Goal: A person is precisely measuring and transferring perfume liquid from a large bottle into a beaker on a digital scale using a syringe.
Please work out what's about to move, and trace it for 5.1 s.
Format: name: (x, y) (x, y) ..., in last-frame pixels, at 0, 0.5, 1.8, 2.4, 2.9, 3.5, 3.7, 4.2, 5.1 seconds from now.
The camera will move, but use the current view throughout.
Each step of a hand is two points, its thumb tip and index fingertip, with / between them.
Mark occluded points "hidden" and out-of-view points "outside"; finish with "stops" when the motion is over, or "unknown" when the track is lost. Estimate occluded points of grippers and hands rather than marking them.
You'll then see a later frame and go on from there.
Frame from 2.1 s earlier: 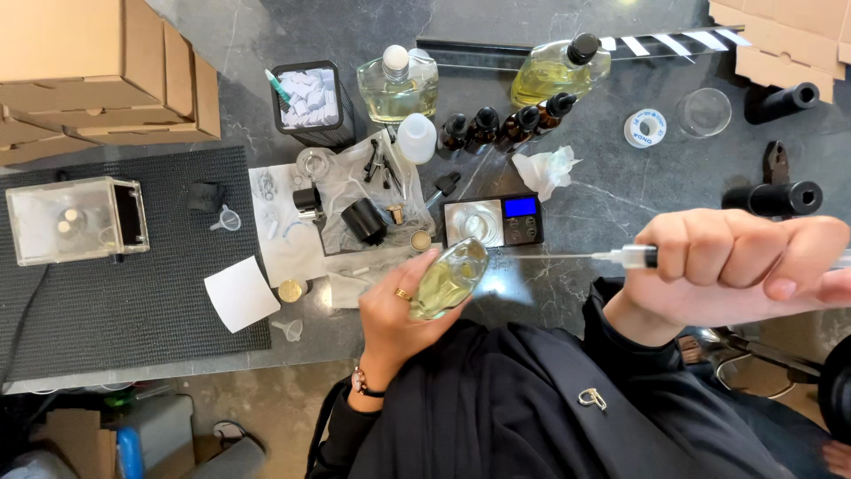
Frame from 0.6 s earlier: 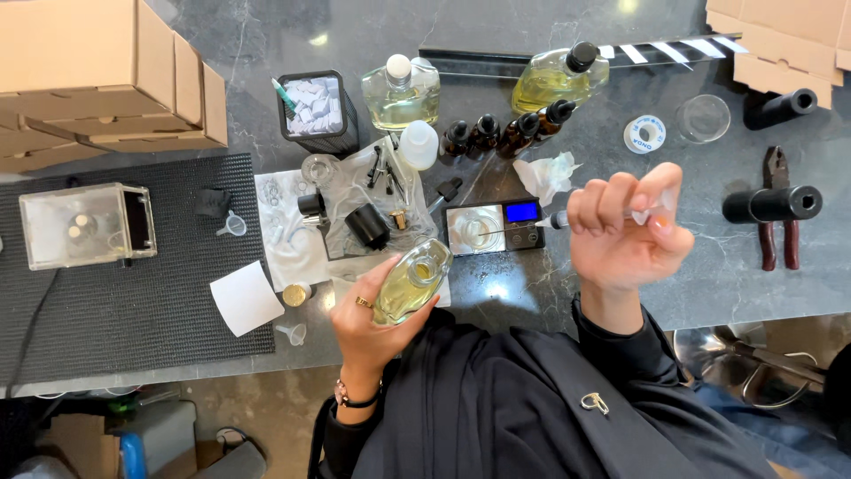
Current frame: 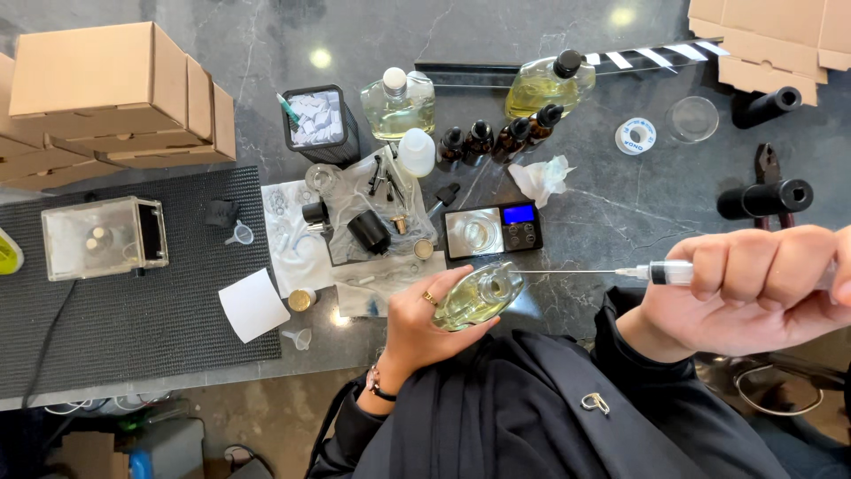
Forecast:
open glass bottle of yellow perfume: (477, 297) (502, 297) (435, 304) (383, 302) (418, 293) (491, 297) (492, 299) (485, 313) (424, 302)
clear plastic syringe with long needle: (725, 273) (702, 297) (727, 279) (579, 230) (623, 224) (617, 296) (609, 305) (676, 322) (571, 224)
left hand: (495, 317)/(469, 271) (518, 315)/(494, 267) (456, 321)/(423, 281) (406, 310)/(370, 285) (440, 307)/(404, 270) (501, 306)/(476, 273) (502, 307)/(478, 277) (498, 328)/(474, 286) (443, 313)/(413, 282)
right hand: outside/(827, 308) (827, 309)/(779, 318) outside/(784, 317) (638, 214)/(592, 248) (700, 219)/(684, 225) (692, 303)/(654, 308) (678, 314)/(640, 320) (801, 334)/(735, 347) (609, 209)/(581, 239)

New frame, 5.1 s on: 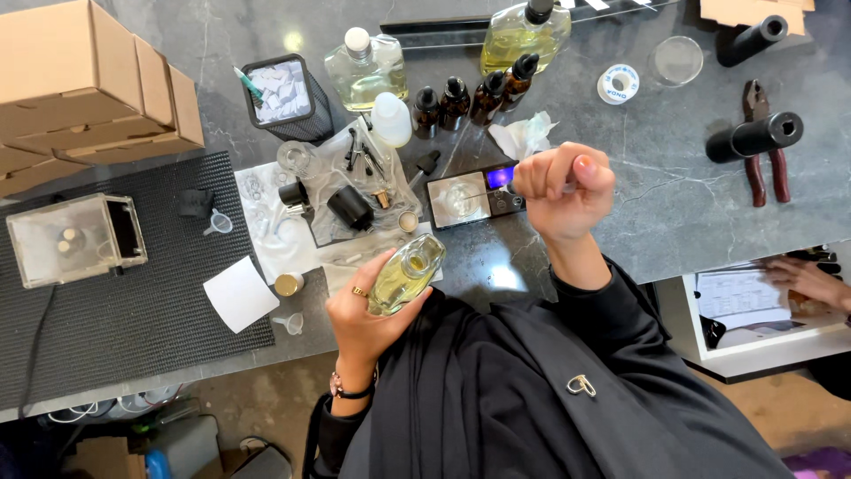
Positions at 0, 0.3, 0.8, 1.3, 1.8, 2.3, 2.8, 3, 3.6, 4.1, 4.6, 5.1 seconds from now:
open glass bottle of yellow perfume: (406, 275) (415, 273) (474, 274) (481, 267) (416, 271) (410, 265) (426, 266) (447, 270) (468, 279) (459, 276) (448, 277) (444, 273)
clear plastic syringe with long needle: (549, 181) (595, 183) (613, 250) (626, 256) (573, 189) (541, 181) (632, 208) (616, 241) (562, 254) (639, 243) (553, 191) (569, 190)
left hand: (427, 285)/(392, 256) (436, 287)/(402, 251) (486, 288)/(464, 246) (492, 282)/(470, 246) (434, 285)/(400, 249) (427, 276)/(399, 245) (441, 277)/(413, 246) (463, 283)/(434, 246) (480, 297)/(461, 259) (474, 290)/(451, 254) (463, 291)/(437, 254) (461, 288)/(433, 250)
right hand: (586, 161)/(561, 196) (666, 173)/(639, 178) (688, 248)/(657, 261) (719, 254)/(666, 268) (671, 190)/(588, 214) (579, 165)/(551, 205) (732, 208)/(705, 223) (695, 233)/(671, 252) (617, 246)/(586, 269) (743, 245)/(676, 265) (617, 181)/(559, 211) (631, 189)/(605, 189)

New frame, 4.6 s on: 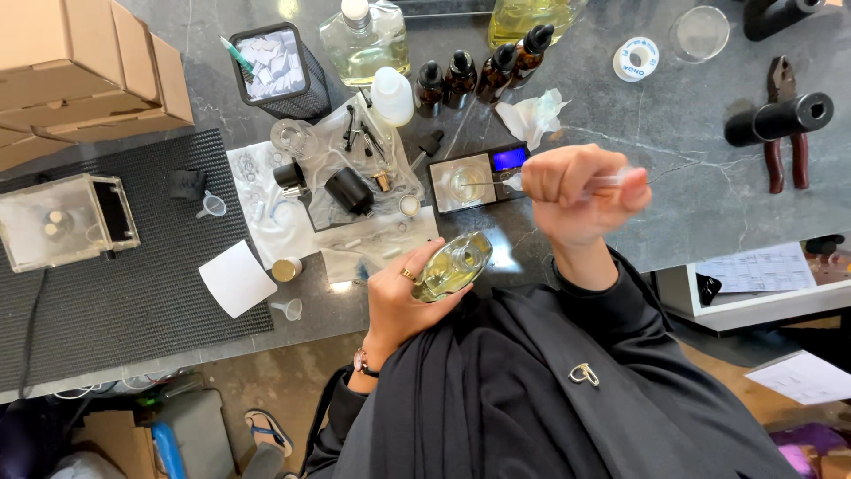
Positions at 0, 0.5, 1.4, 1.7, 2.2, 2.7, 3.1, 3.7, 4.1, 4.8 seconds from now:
open glass bottle of yellow perfume: (452, 266) (448, 262) (473, 262) (473, 262) (438, 253) (438, 253) (441, 254) (460, 254) (473, 261) (464, 259)
clear plastic syringe with long needle: (568, 181) (587, 182) (565, 243) (581, 237) (618, 177) (564, 170) (583, 166) (645, 243) (565, 250) (705, 247)
left hand: (468, 280)/(441, 243) (465, 278)/(437, 238) (485, 273)/(466, 239) (483, 276)/(464, 239) (455, 268)/(427, 229) (454, 268)/(430, 233) (457, 267)/(433, 233) (476, 270)/(448, 229) (485, 276)/(466, 239) (477, 274)/(456, 233)
right hand: (639, 173)/(572, 201) (655, 184)/(626, 183) (613, 238)/(577, 255) (650, 235)/(603, 245) (731, 194)/(638, 206) (613, 154)/(572, 190) (657, 159)/(616, 179) (754, 251)/(714, 264) (611, 255)/(578, 273) (849, 294)/(778, 296)

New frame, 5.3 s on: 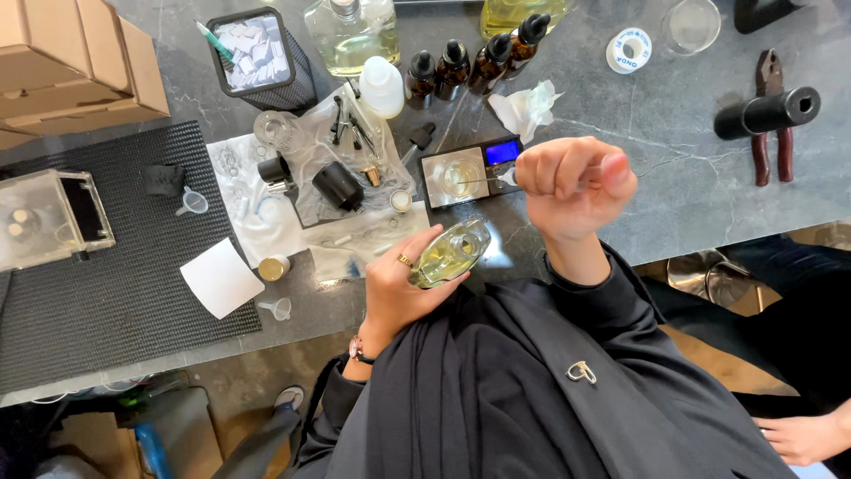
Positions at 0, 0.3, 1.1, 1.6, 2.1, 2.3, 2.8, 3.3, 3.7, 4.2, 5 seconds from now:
open glass bottle of yellow perfume: (449, 254) (449, 253) (459, 254) (460, 259) (446, 248) (427, 242) (426, 243) (431, 241) (451, 250) (460, 254) (456, 258)
clear plastic syringe with long needle: (558, 174) (551, 169) (593, 246) (542, 244) (678, 231) (677, 198) (583, 153) (628, 174) (597, 218) (613, 244) (539, 243)
left hand: (464, 269)/(438, 229) (464, 267)/(437, 227) (474, 269)/(454, 232) (477, 273)/(456, 236) (464, 264)/(434, 222) (445, 257)/(415, 219) (444, 258)/(414, 221) (448, 255)/(421, 220) (468, 265)/(445, 228) (473, 271)/(454, 232) (474, 273)/(454, 234)
right hand: (620, 157)/(567, 194) (599, 151)/(568, 187) (662, 260)/(628, 271) (579, 247)/(544, 259) (793, 251)/(732, 254) (825, 237)/(725, 223) (654, 125)/(600, 163) (750, 167)/(692, 184) (678, 211)/(635, 233) (716, 238)/(612, 278) (571, 243)/(544, 261)

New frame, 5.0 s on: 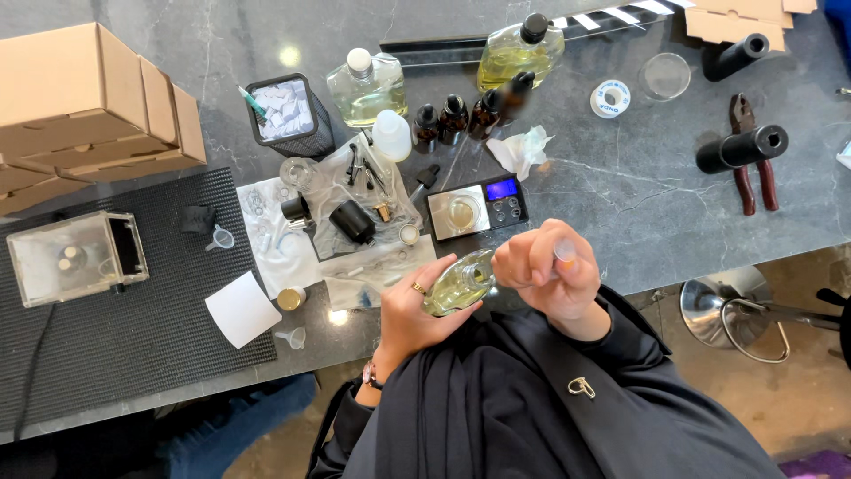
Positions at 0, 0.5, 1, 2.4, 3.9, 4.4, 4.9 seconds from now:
clear plastic syringe with long needle: (533, 263) (559, 258) (591, 193) (602, 228) (567, 190) (579, 242) (533, 257)
left hand: (477, 297)/(457, 260) (479, 301)/(460, 263) (462, 295)/(434, 258) (470, 298)/(443, 260) (463, 298)/(439, 266) (467, 299)/(443, 262) (475, 304)/(455, 268)
right hand: (561, 263)/(538, 281) (614, 253)/(569, 272) (680, 192)/(605, 213) (669, 212)/(632, 231) (604, 187)/(593, 175) (645, 230)/(617, 245) (570, 244)/(540, 260)

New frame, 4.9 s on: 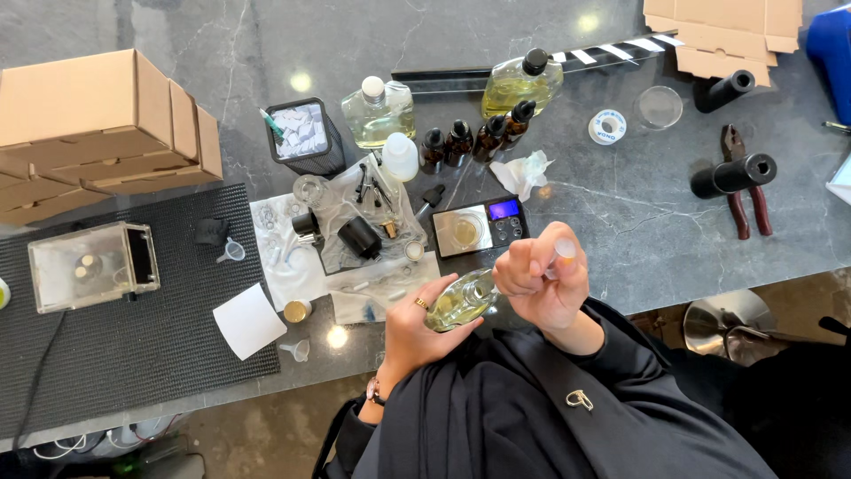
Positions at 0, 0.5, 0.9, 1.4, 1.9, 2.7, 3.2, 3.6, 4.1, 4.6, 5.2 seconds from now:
clear plastic syringe with long needle: (533, 269) (637, 252) (579, 210) (548, 207) (622, 249) (540, 273) (579, 262) (626, 221) (589, 201) (586, 198) (631, 244)
left hand: (477, 316)/(458, 280) (472, 314)/(446, 274) (465, 312)/(443, 275) (461, 312)/(440, 277) (465, 307)/(439, 270) (484, 318)/(464, 283) (477, 317)/(459, 281) (468, 313)/(443, 275) (466, 313)/(447, 278) (467, 312)/(445, 276) (466, 309)/(441, 272)
right hand: (569, 256)/(540, 272) (742, 258)/(663, 269) (654, 199)/(591, 228) (585, 186)/(562, 218) (705, 244)/(674, 253) (579, 259)/(545, 276) (644, 254)/(588, 278) (726, 223)/(642, 238) (660, 188)/(599, 216) (655, 184)/(600, 211) (737, 239)/(660, 254)

